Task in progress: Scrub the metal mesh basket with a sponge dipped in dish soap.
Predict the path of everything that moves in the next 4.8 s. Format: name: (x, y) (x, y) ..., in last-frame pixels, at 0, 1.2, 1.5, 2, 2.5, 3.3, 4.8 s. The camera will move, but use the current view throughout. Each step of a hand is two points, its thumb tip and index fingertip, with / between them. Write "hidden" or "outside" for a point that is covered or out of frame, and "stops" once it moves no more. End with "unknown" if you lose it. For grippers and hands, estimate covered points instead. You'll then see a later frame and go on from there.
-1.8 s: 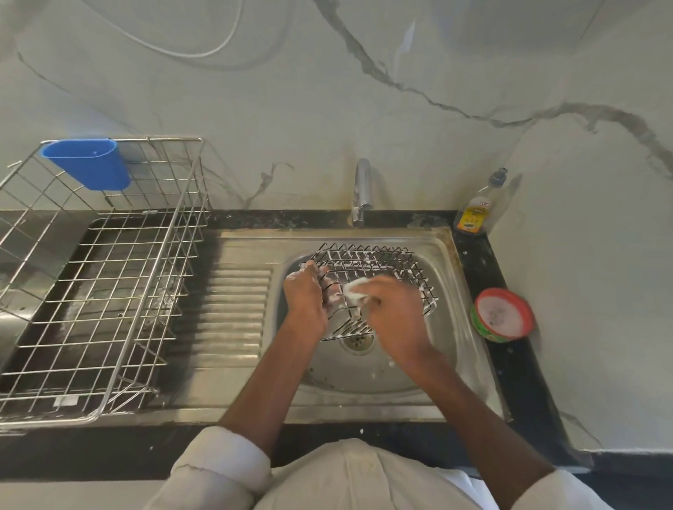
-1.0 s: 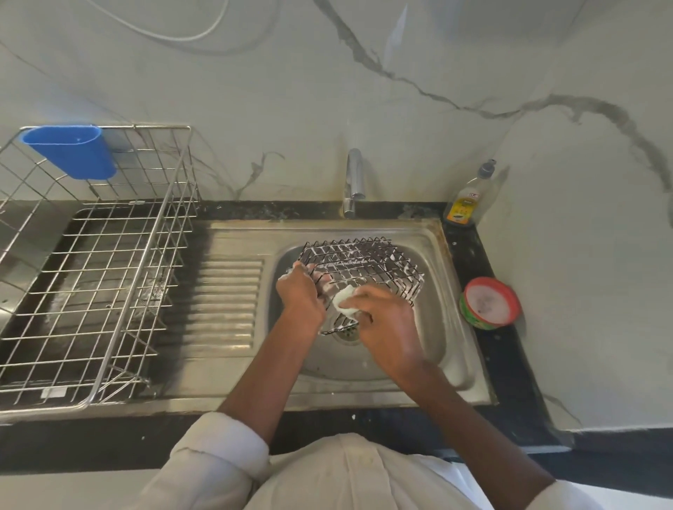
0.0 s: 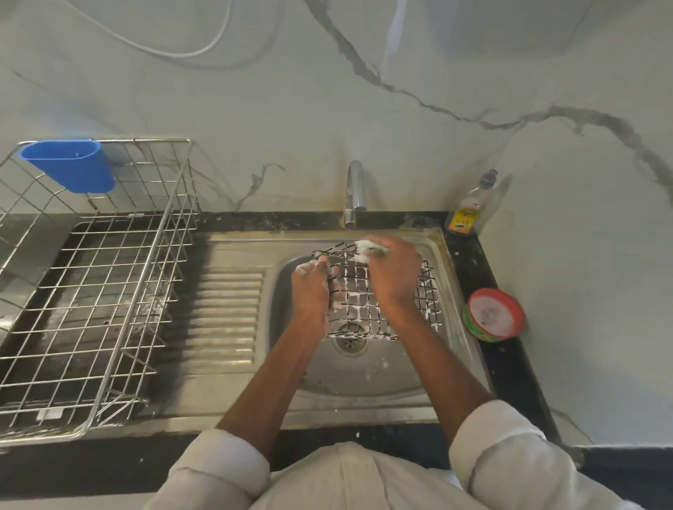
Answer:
black wire mesh basket: (373, 293) (366, 290) (363, 285) (368, 288) (375, 297) (376, 283) (393, 304)
pale green soapy sponge: (367, 250) (355, 295) (374, 295) (360, 305) (426, 267) (374, 275) (354, 273)
left hand: (326, 261)/(336, 272) (310, 276)/(319, 274) (309, 273)/(316, 269) (311, 275)/(319, 277) (318, 269)/(325, 273) (317, 266)/(324, 269) (331, 273)/(340, 288)
right hand: (367, 256)/(357, 241) (362, 299)/(352, 280) (390, 299)/(374, 289) (384, 309)/(365, 296) (431, 272)/(415, 257) (389, 290)/(375, 277) (372, 272)/(358, 262)

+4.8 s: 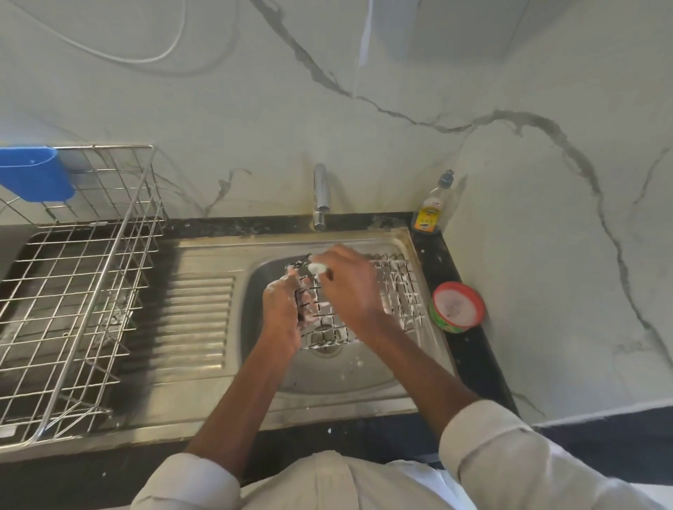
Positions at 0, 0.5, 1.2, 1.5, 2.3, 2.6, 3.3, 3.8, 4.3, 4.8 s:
black wire mesh basket: (357, 299) (330, 278) (326, 301) (332, 299) (335, 291) (341, 295) (339, 291) (330, 280) (333, 297) (336, 305)
pale green soapy sponge: (319, 270) (374, 304) (323, 243) (324, 247) (393, 273) (327, 278) (313, 280) (376, 277) (311, 277) (310, 275)
left hand: (297, 271)/(306, 285) (275, 261)/(284, 274) (306, 250)/(294, 282) (313, 250)/(292, 286) (284, 258)/(277, 275) (292, 259)/(287, 268) (288, 266)/(286, 272) (278, 263)/(271, 273) (282, 271)/(284, 274) (290, 267)/(288, 276)
right hand: (336, 269)/(322, 259) (386, 317)/(373, 303) (331, 248)/(326, 243) (332, 251)/(327, 242) (410, 285)/(402, 264) (335, 296)/(316, 281) (330, 297)/(309, 282) (388, 283)/(382, 263) (318, 282)/(305, 267) (311, 287)/(298, 277)

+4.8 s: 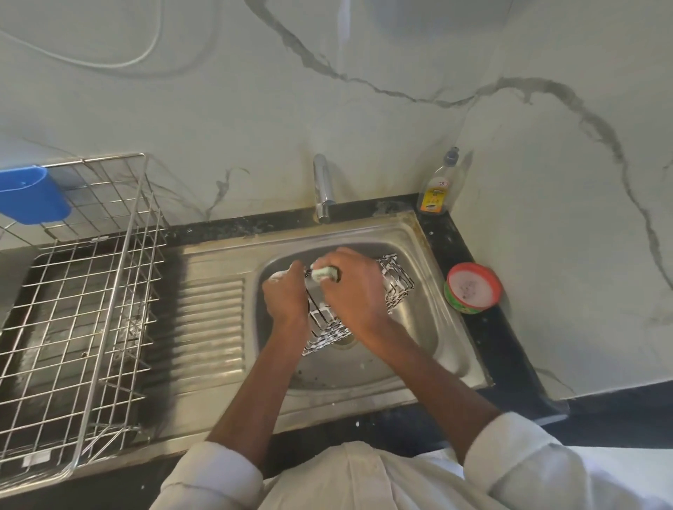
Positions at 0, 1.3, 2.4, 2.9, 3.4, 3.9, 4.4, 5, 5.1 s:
black wire mesh basket: (352, 301) (339, 293) (351, 294) (364, 284) (371, 285) (362, 276) (381, 277) (394, 281) (391, 284)
pale green soapy sponge: (324, 274) (393, 235) (336, 319) (293, 303) (308, 324) (311, 342) (301, 279) (310, 280) (311, 271)
left hand: (301, 267)/(300, 277) (285, 258)/(278, 260) (298, 285)/(313, 294) (283, 266)/(306, 279) (278, 265)/(294, 262) (282, 254)/(287, 256) (278, 262)/(302, 265) (288, 263)/(324, 271) (293, 261)/(323, 269)
right hand: (326, 286)/(311, 278) (408, 241)/(393, 217) (342, 311)/(334, 312) (299, 304)/(292, 293) (310, 314)/(307, 307) (319, 337)/(307, 324) (307, 285)/(303, 271) (312, 283)/(313, 270) (312, 284)/(314, 267)

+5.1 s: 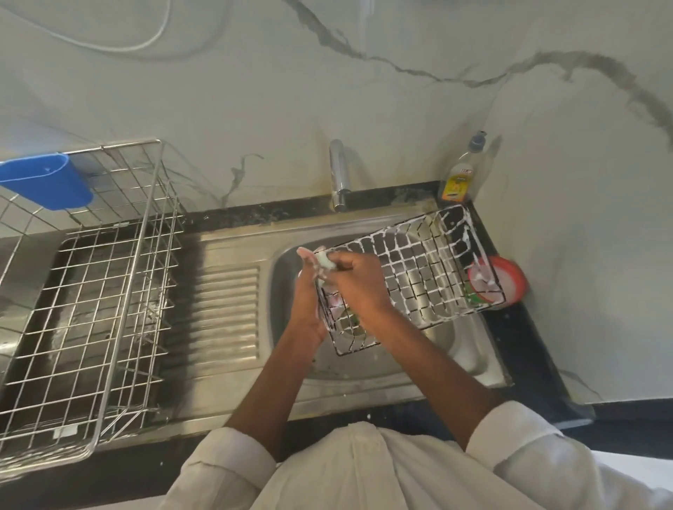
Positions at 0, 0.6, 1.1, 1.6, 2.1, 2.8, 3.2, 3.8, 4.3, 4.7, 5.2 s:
black wire mesh basket: (408, 278) (394, 278) (376, 284) (371, 278) (382, 276) (382, 286) (379, 279) (374, 285) (381, 281) (384, 286) (377, 277)
pale green soapy sponge: (325, 262) (341, 327) (352, 321) (383, 310) (341, 316) (336, 322) (381, 304) (396, 310) (433, 273) (413, 289) (373, 290)
left hand: (307, 251)/(337, 260) (320, 247)/(314, 248) (320, 248)/(302, 239) (318, 246)/(301, 237) (321, 243)/(306, 236) (332, 247)/(314, 235) (329, 245)/(313, 233) (328, 252)/(304, 244) (331, 246)/(317, 241) (348, 244)/(328, 232) (332, 240)/(311, 229)
right hand: (326, 275)/(328, 258) (344, 328)/(336, 318) (368, 307)/(362, 299) (402, 311)/(391, 296) (349, 310)/(336, 299) (345, 318)/(334, 312) (396, 301)/(386, 292) (416, 316)/(402, 299) (458, 299)/(440, 294) (436, 287)/(425, 286) (383, 295)/(377, 286)

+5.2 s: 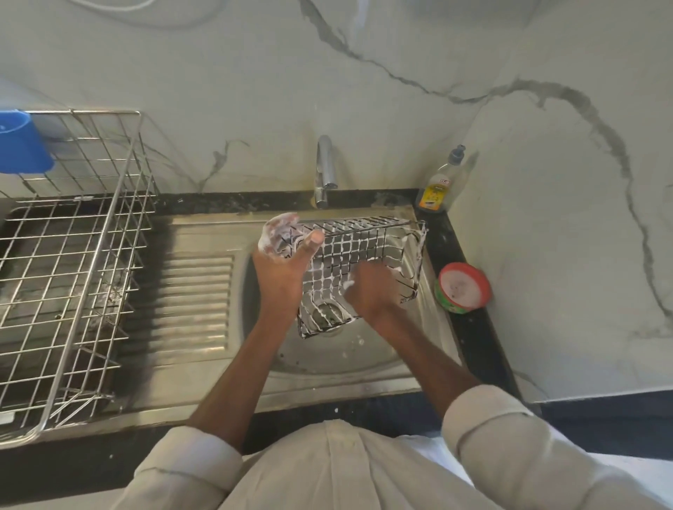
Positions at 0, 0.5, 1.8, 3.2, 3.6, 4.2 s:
black wire mesh basket: (357, 271) (349, 271) (344, 288) (348, 292) (349, 286) (348, 282)
pale green soapy sponge: (350, 286) (349, 285) (393, 243) (370, 272) (375, 257) (382, 245)
left hand: (317, 230)/(296, 219) (307, 235)/(285, 223) (307, 236)/(282, 229) (317, 228)/(283, 227) (313, 229)/(288, 234) (318, 220)/(294, 226)
right hand: (360, 291)/(354, 283) (374, 285)/(363, 280) (410, 248)/(405, 238) (392, 280)/(384, 272) (397, 261)/(389, 257) (395, 251)/(390, 242)

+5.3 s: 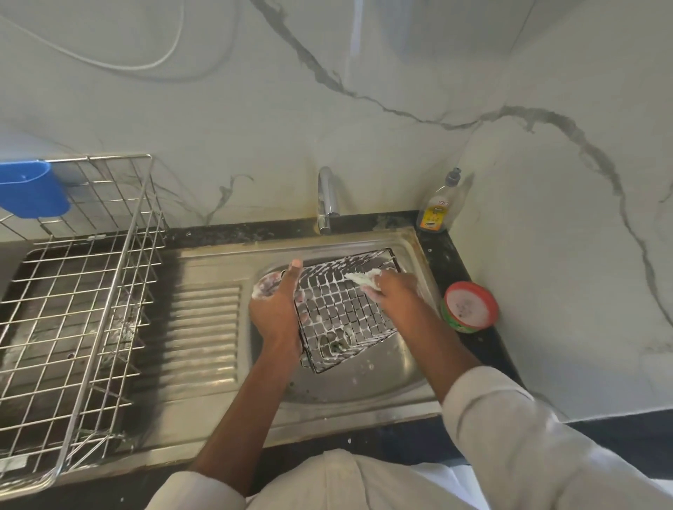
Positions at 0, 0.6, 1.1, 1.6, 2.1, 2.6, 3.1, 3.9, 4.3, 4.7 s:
black wire mesh basket: (347, 307) (361, 294) (367, 298) (361, 297) (362, 293) (357, 282) (348, 294) (345, 284) (357, 282) (348, 291)
pale green soapy sponge: (364, 279) (349, 265) (370, 260) (391, 245) (369, 241) (350, 249) (320, 274) (307, 273) (307, 276) (289, 278)
left hand: (300, 265)/(285, 275) (290, 265)/(296, 275) (294, 263)/(296, 274) (296, 266)/(300, 277) (295, 263)/(300, 275) (287, 262)/(302, 273) (278, 267)/(284, 277) (268, 263)/(277, 274) (272, 262)/(285, 274) (267, 278)/(295, 283)
right hand: (374, 267)/(378, 276) (344, 274)/(347, 263) (381, 248)/(387, 243) (391, 257)/(389, 259) (359, 256)/(358, 251) (345, 256)/(349, 254) (322, 271)/(325, 271) (309, 280)/(314, 275) (310, 280)/(313, 274) (298, 287)/(299, 278)

